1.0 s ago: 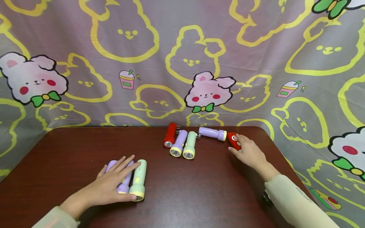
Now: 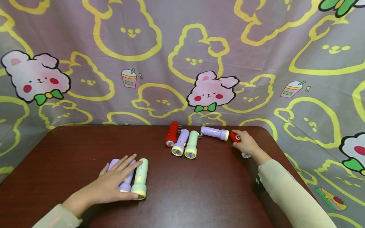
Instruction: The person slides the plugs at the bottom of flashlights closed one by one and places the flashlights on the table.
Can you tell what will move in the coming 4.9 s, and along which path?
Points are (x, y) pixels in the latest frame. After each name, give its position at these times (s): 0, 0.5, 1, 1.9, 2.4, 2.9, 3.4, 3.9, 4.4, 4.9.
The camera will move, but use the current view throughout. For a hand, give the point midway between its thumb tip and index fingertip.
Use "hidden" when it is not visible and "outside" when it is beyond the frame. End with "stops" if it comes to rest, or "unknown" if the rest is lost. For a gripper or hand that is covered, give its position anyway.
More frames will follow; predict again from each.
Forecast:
red flashlight with white rim: (240, 144) (241, 146) (242, 148) (242, 151) (244, 153) (243, 156) (239, 157) (229, 158) (220, 157) (211, 159)
right hand: (233, 137) (233, 138) (234, 139) (236, 141) (236, 141) (236, 145) (231, 145) (224, 147) (215, 146) (206, 148)

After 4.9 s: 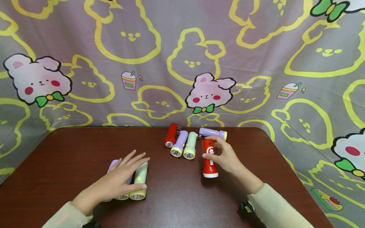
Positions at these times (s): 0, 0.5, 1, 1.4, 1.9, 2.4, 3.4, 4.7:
red flashlight with white rim: (209, 158) (200, 162) (193, 165) (189, 167) (184, 169) (182, 169) stops
left hand: (148, 172) (162, 165) (173, 156) (178, 151) stops
right hand: (204, 148) (194, 151) (186, 154) (181, 155) (177, 155) (177, 155) (180, 157) (178, 158)

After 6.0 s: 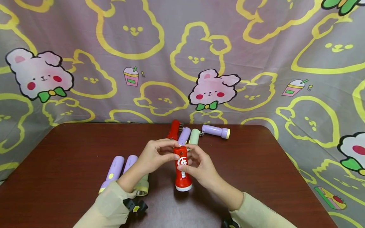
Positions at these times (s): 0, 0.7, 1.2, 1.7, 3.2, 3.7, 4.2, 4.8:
red flashlight with white rim: (182, 168) (182, 168) (178, 168) (170, 166) (156, 167) (157, 170) stops
left hand: (179, 152) (177, 153) (172, 154) (165, 151) (156, 152) (157, 156) (158, 157) (160, 158)
right hand: (180, 158) (179, 157) (176, 162) (171, 165) (157, 169) (158, 171) (160, 169) (161, 169)

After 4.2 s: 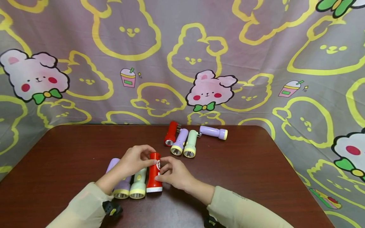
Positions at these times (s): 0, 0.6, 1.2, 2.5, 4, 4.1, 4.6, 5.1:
left hand: (156, 158) (158, 159) (158, 161) (146, 162) (143, 170) unknown
right hand: (157, 171) (158, 171) (159, 171) (159, 172) (198, 143) (199, 141) (195, 138) (193, 138)

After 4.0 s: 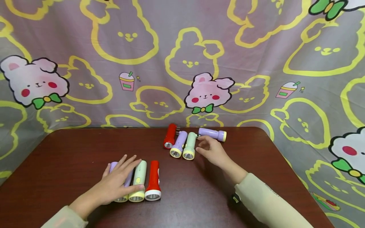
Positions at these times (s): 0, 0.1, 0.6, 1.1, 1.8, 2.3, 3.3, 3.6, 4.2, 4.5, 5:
mint green flashlight: (190, 146) (190, 146) (190, 146) (190, 146) (190, 145) (193, 146) (194, 142) (194, 144) (192, 148) (191, 152) (188, 157)
right hand: (197, 144) (197, 143) (194, 140) (192, 140) (190, 139) (192, 140) (193, 138) (192, 139) (191, 143) (189, 147) (186, 151)

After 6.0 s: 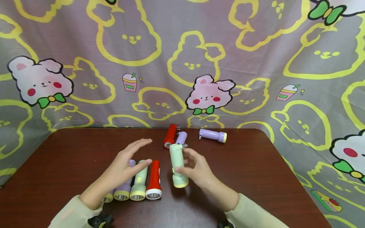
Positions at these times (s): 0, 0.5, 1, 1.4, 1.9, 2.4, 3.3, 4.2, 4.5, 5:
mint green flashlight: (179, 166) (173, 168) (170, 170) (169, 172) (169, 173) (167, 175) (166, 175) stops
left hand: (151, 152) (165, 150) (169, 153) (169, 155) (168, 158) (166, 159) (165, 160) (164, 159) stops
right hand: (176, 160) (169, 163) (167, 165) (166, 166) (165, 167) (164, 169) (163, 169) stops

